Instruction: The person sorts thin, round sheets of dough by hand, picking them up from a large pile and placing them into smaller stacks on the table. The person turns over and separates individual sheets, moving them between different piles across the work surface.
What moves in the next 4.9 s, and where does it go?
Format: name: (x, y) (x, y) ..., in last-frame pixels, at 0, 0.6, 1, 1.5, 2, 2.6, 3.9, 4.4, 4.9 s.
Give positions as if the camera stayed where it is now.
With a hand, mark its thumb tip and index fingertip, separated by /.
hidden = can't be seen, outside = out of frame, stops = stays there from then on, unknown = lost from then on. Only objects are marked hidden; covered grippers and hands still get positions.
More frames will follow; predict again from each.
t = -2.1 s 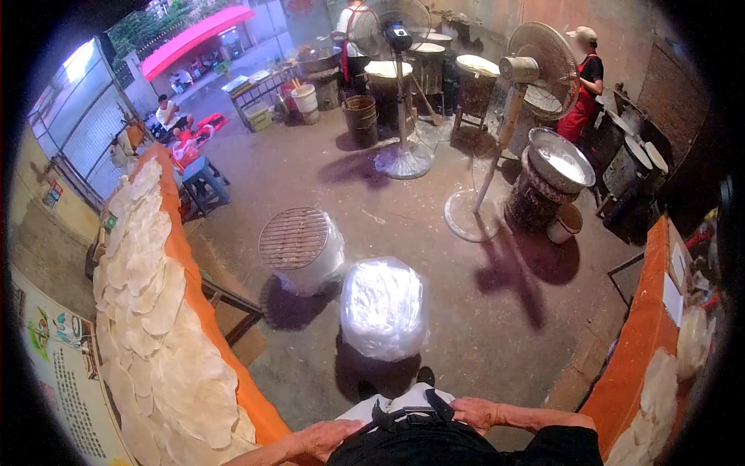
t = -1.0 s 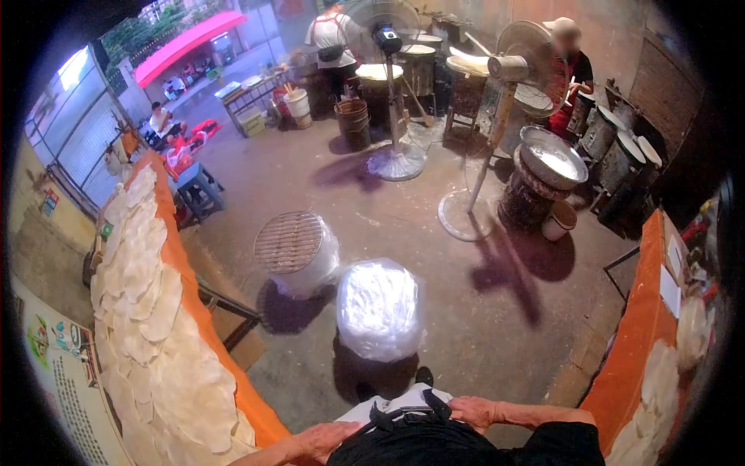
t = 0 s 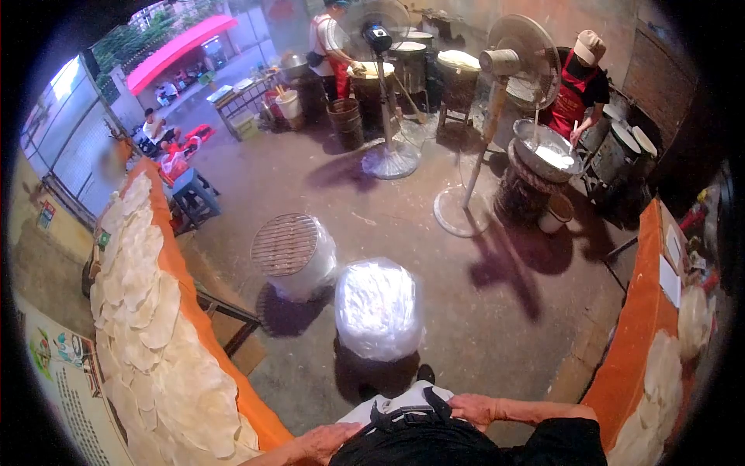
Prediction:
left hand: (349, 462)/(363, 425) (348, 460)/(361, 425) (349, 455)/(362, 425) (352, 440)/(362, 423) unknown
right hand: (466, 432)/(446, 416) (466, 432)/(446, 416) (467, 436)/(444, 414) (472, 440)/(448, 415) (482, 458)/(469, 435) outside unknown

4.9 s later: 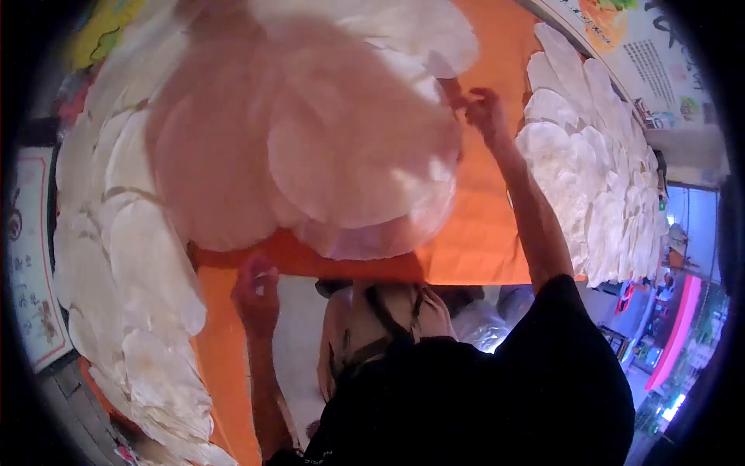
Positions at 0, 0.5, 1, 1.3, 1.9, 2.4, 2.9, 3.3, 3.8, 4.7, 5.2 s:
thin round dough sheet: (419, 35) (352, 20) (381, 86) (381, 86) (381, 86) (381, 86) (381, 86) (381, 86) hidden hidden hidden
thin round dough sheet: (221, 175) (221, 175) (227, 166) (195, 173) (199, 157) (197, 153) (201, 160) (204, 169) (197, 220) (350, 88) (371, 75)
thin round dough sheet: hidden hidden hidden hidden hidden hidden (185, 156) (205, 159) (344, 94) hidden hidden
left hand: (272, 271)/(260, 255) (199, 247)/(189, 247) (186, 223)/(189, 218) (175, 221)/(170, 205) (179, 208)/(188, 207) (186, 207)/(188, 201) (187, 206)/(186, 196) (169, 225)/(176, 212) (139, 278)/(145, 263) (265, 95)/(268, 83) (274, 102)/(276, 104)
right hand: (464, 99)/(466, 94) (458, 6)/(451, 9) (460, 138)/(449, 143) (231, 250)/(220, 219) (199, 216)/(202, 206) (202, 212)/(207, 202) (208, 203)/(215, 199) (191, 221)/(194, 213) outside (378, 214)/(384, 190) (377, 206)/(384, 181)

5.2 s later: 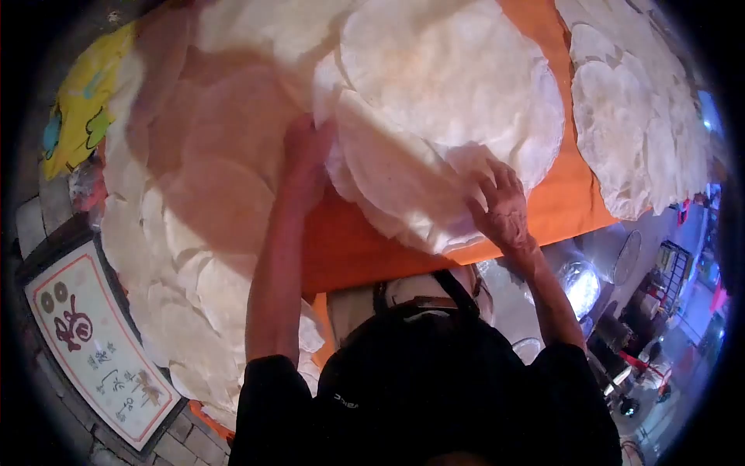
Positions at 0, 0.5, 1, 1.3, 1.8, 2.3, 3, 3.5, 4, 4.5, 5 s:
thin round dough sheet: (239, 128) (222, 109) (341, 93) (407, 106) (409, 108) (444, 115) (448, 129) hidden hidden hidden hidden
stack of round dough sheets: (436, 134) (436, 134) (436, 134) (436, 134) (430, 126) (459, 125) (453, 125) stops
thin round dough sheet: hidden hidden hidden hidden (277, 28) (277, 28) outside (466, 76) (466, 76) (466, 76) hidden
thin round dough sheet: hidden hidden hidden hidden hidden hidden hidden outside outside outside (487, 97)
left hand: (335, 120)/(335, 119) (139, 110)/(151, 106) (232, 121)/(240, 111) (311, 198)/(297, 186) (335, 198)/(332, 188) (282, 97)/(273, 101) unknown
right hand: (474, 198)/(477, 172) (461, 197)/(466, 174) (532, 109)/(485, 100) (494, 141)/(491, 132) (506, 182)/(494, 188) (529, 184)/(524, 185) (544, 185)/(531, 194) (543, 182)/(531, 194) (540, 184)/(531, 188) (538, 186)/(531, 185) (537, 190)/(530, 190)

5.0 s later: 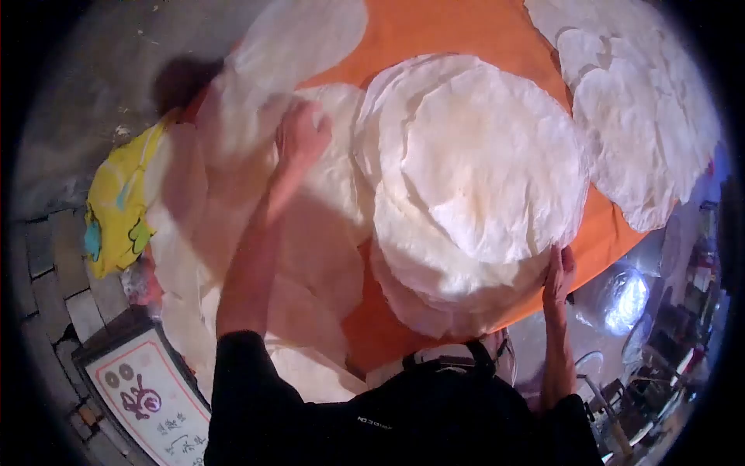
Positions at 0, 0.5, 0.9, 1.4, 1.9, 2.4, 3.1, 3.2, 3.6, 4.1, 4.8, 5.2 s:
thin round dough sheet: (303, 37) (310, 30) (307, 10) (447, 193) (445, 220) (485, 160) (489, 214) (489, 214) hidden hidden hidden hidden
thin round dough sheet: hidden (294, 250) (294, 250) (294, 250) (294, 250) (294, 250) (285, 315) (315, 296) (420, 209) (486, 157) (471, 182) (471, 182)
thin round dough sheet: hidden hidden hidden hidden hidden (287, 215) (287, 215) (287, 215) (287, 215) (287, 215) (283, 237) (330, 275)
left hand: (324, 117)/(317, 106) (299, 70)/(297, 62) (285, 50)/(281, 47) (424, 281)/(422, 280) (424, 284)/(418, 281) (305, 227)/(300, 216) (230, 274)/(227, 261) (253, 253)/(251, 240) (299, 244)/(274, 225) (337, 255)/(324, 241) (266, 257)/(265, 260) (395, 319)/(390, 312)
right hand: (555, 247)/(550, 245) (553, 248)/(555, 237) (559, 249)/(552, 246) (498, 217)/(477, 211) (479, 225)/(465, 223) (586, 189)/(586, 169) (383, 314)/(391, 266) (361, 313)/(360, 276) (516, 186)/(504, 170) (565, 180)/(573, 161) (349, 224)/(351, 227) (382, 231)/(387, 224)

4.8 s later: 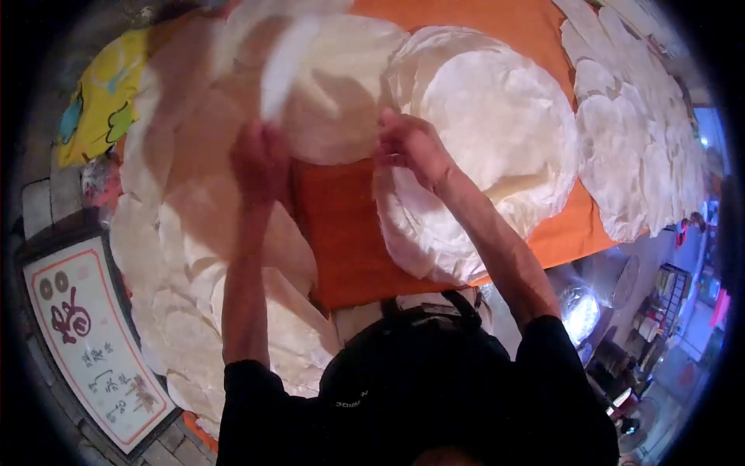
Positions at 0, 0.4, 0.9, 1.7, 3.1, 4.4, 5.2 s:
thin round dough sheet: (332, 90) (346, 160) (370, 147) (482, 105) (487, 123) stops
thin round dough sheet: hidden hidden hidden (320, 97) (311, 212) (395, 141) (375, 148)
left hand: (281, 128)/(277, 132) (392, 235)/(390, 226) (413, 229)/(415, 208) (311, 156)/(313, 156) (240, 265)/(248, 246) (347, 199)/(346, 184) (329, 183)/(336, 164)
right hand: (386, 113)/(377, 127) (419, 126)/(409, 137) (370, 185)/(389, 135) (556, 116)/(546, 120) (522, 217)/(528, 195) (509, 215)/(509, 207) (516, 211)/(515, 208)

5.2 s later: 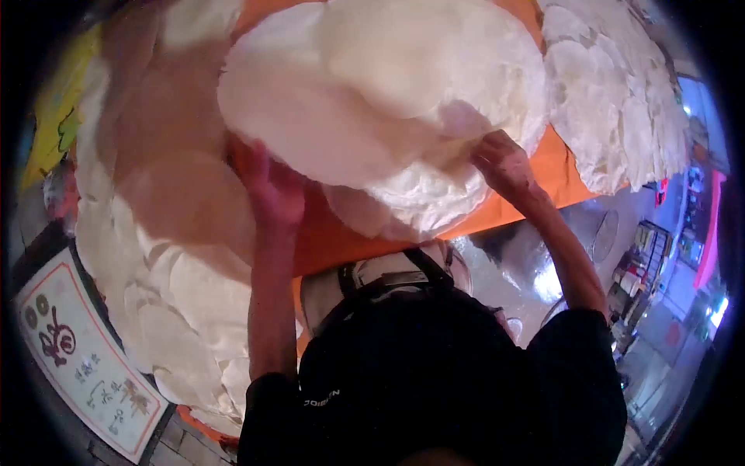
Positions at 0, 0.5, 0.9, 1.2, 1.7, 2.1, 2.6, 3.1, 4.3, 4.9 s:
thin round dough sheet: (317, 103) (306, 88) (314, 117) (300, 119) (338, 50) (369, 43) (375, 72) (375, 72) hidden hidden
thin round dough sheet: hidden (310, 76) (433, 33) outside hidden hidden hidden hidden hidden hidden
thin round dough sheet: hidden hidden hidden hidden hidden hidden (192, 202) (192, 202) (173, 203) (181, 236)
left hand: (251, 146)/(262, 124) (286, 141)/(290, 124) (260, 168)/(265, 160) (246, 179)/(244, 173) unknown
right hand: (477, 158)/(475, 154) (328, 118)/(332, 106) outside unknown

